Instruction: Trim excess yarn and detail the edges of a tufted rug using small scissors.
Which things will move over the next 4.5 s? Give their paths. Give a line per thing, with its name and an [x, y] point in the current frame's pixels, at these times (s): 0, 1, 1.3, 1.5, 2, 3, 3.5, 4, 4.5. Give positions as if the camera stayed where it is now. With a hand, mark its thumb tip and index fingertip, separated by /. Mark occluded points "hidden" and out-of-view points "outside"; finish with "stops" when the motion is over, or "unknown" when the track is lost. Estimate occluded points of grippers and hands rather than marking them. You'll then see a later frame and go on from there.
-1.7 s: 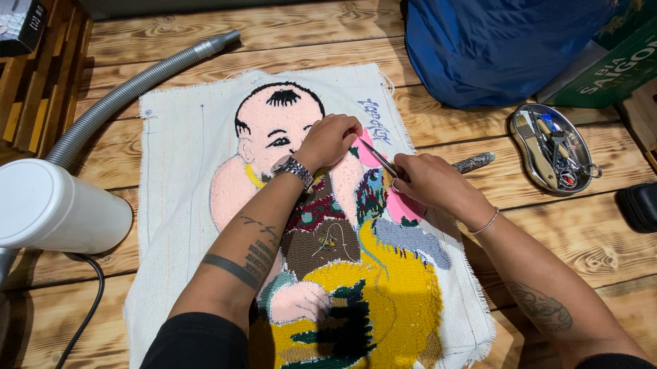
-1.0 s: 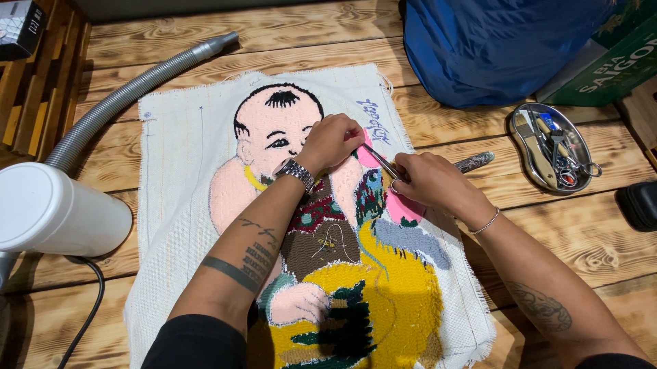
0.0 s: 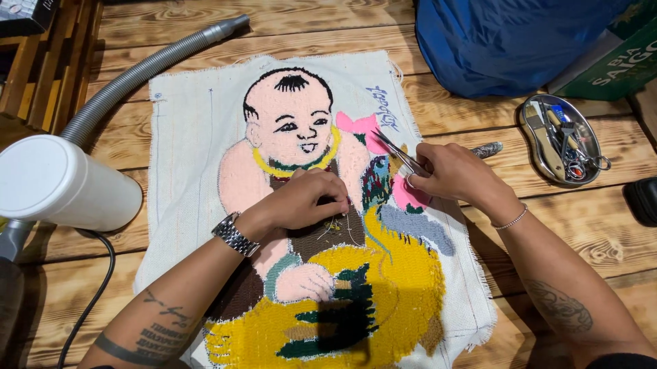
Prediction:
small metal scissors: [402, 156] [408, 160] [393, 171] [392, 172] [386, 170] [384, 172] [388, 176] [399, 171] [398, 174]
left hand: [344, 211]/[341, 212] [336, 153]/[336, 145] [354, 150]/[352, 147] [354, 147]/[349, 146] [354, 145]/[347, 145] [353, 144]/[346, 145] [353, 148]/[350, 146] [358, 148]/[354, 146] [355, 149]/[349, 150]
right hand: [412, 181]/[427, 171] [412, 188]/[424, 177] [406, 200]/[419, 187] [404, 199]/[414, 186] [402, 195]/[413, 185] [399, 191]/[407, 186] [405, 198]/[415, 189] [415, 197]/[428, 186] [415, 200]/[425, 189]

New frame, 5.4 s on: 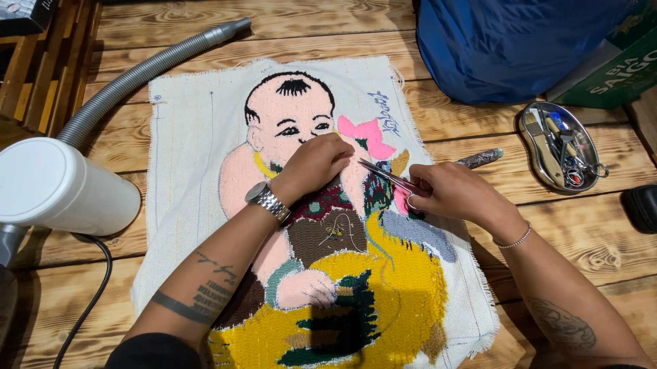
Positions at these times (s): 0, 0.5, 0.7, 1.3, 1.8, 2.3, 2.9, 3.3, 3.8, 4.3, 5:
small metal scissors: [393, 178] [388, 178] [386, 178] [383, 178] [384, 176] [389, 179] [391, 189] [388, 188] [389, 189] [391, 192] [383, 193]
left hand: [348, 163]/[348, 155] [353, 156]/[348, 155] [351, 156]/[346, 155] [349, 157]/[345, 155] [348, 158]/[347, 154] [353, 157]/[349, 154] [355, 170]/[353, 167] [355, 170]/[352, 166] [356, 168]/[353, 165] [351, 171]/[347, 168] [352, 170]/[348, 168]
right hand: [411, 201]/[420, 190] [405, 203]/[417, 191] [404, 201]/[413, 191] [403, 200]/[409, 190] [402, 197]/[409, 190] [409, 201]/[419, 192] [412, 215]/[423, 202] [408, 214]/[418, 202] [407, 211]/[414, 200] [410, 216]/[420, 205] [404, 220]/[416, 208]

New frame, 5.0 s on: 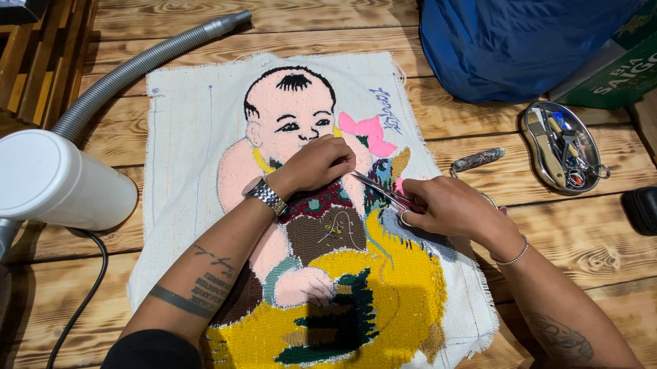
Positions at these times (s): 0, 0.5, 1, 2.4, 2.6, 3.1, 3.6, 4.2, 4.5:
small metal scissors: [384, 191] [381, 192] [380, 193] [378, 199] [378, 200] [388, 199] [386, 208] stops
left hand: [352, 168]/[349, 165] [347, 173]/[346, 172] [348, 174]/[344, 171] [346, 180]/[342, 176] [346, 179]/[342, 176] [344, 195]/[341, 193] [342, 212]/[343, 210] [351, 188]/[345, 186] [350, 186]/[343, 184]
right hand: [404, 218]/[417, 206] [402, 221]/[413, 206] [399, 220]/[408, 207] [398, 227]/[401, 210] [398, 225]/[404, 211] [409, 228]/[414, 210] [408, 235]/[414, 217] [406, 233]/[412, 220] [405, 231]/[408, 218]

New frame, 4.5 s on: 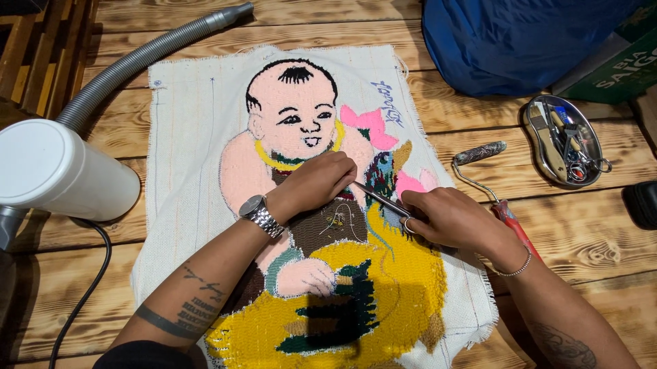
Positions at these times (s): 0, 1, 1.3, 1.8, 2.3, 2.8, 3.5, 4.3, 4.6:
small metal scissors: [384, 201] [387, 199] [385, 199] [385, 197] [390, 196] [394, 184] [393, 179] stops
left hand: [353, 180]/[346, 178] [353, 175]/[347, 174] [355, 176]/[348, 174] [352, 177]/[346, 175] [343, 209]/[340, 205] [344, 155]/[344, 146] [365, 154]/[364, 150] stops
right hand: [406, 225]/[410, 212] [409, 227]/[419, 212] [406, 226]/[405, 208] [409, 224]/[416, 211] [411, 224]/[420, 211] [408, 209]/[421, 199] [409, 207]/[422, 195] [408, 204]/[418, 194] [408, 204]/[414, 193]

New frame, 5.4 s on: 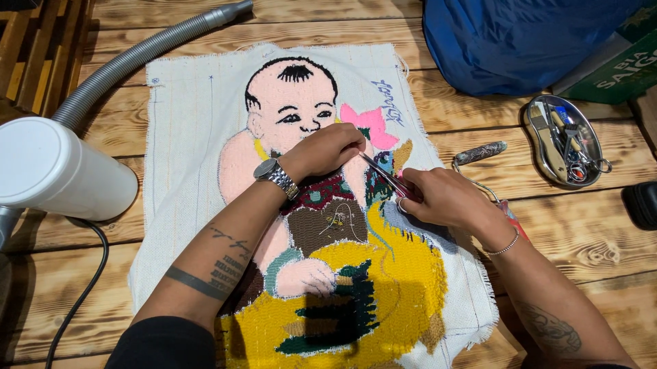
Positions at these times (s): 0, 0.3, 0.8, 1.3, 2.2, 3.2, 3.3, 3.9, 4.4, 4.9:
small metal scissors: [388, 176] [388, 176] [388, 176] [391, 177] [405, 184] [379, 174] [375, 173] [369, 172] [371, 173] [382, 177]
left hand: [359, 153]/[358, 148] [359, 152]/[358, 148] [358, 153]/[360, 148] [356, 149]/[360, 143] [357, 152]/[353, 150] [335, 156]/[335, 147] [334, 156]/[335, 147] [333, 156]/[334, 147] [333, 155]/[335, 147] [340, 153]/[338, 149]
right hand: [402, 203]/[410, 192] [402, 203]/[408, 193] [404, 201]/[407, 191] [404, 203]/[414, 193] [419, 213]/[433, 202] [396, 199]/[404, 188] [394, 198]/[400, 185] [389, 195]/[395, 185] [392, 195]/[403, 188] [400, 200]/[411, 192]

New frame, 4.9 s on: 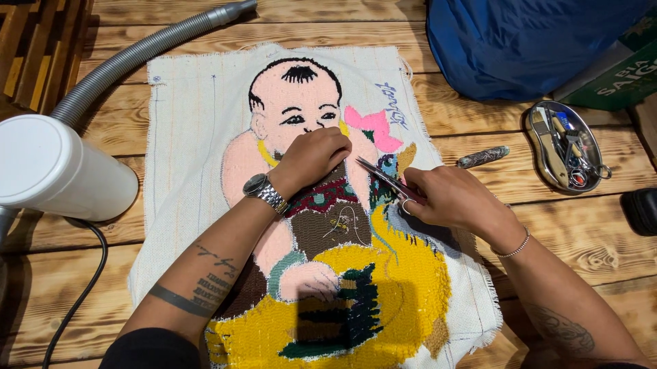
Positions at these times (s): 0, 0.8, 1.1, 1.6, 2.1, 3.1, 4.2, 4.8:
small metal scissors: [389, 180] [377, 176] [377, 176] [385, 180] [394, 188] [391, 196] [354, 191] [357, 189]
left hand: [347, 154]/[345, 151] [346, 155]/[341, 152] [345, 155]/[340, 151] [344, 156]/[340, 153] [346, 219]/[344, 214] [296, 185]/[294, 176] [301, 169]/[307, 156] [303, 173]/[308, 159]
right hand: [407, 203]/[418, 196] [396, 202]/[407, 190] [396, 199]/[406, 190] [402, 205]/[415, 194] [411, 214]/[422, 203] [402, 234]/[410, 215] [374, 212]/[375, 197] [373, 216]/[381, 199]

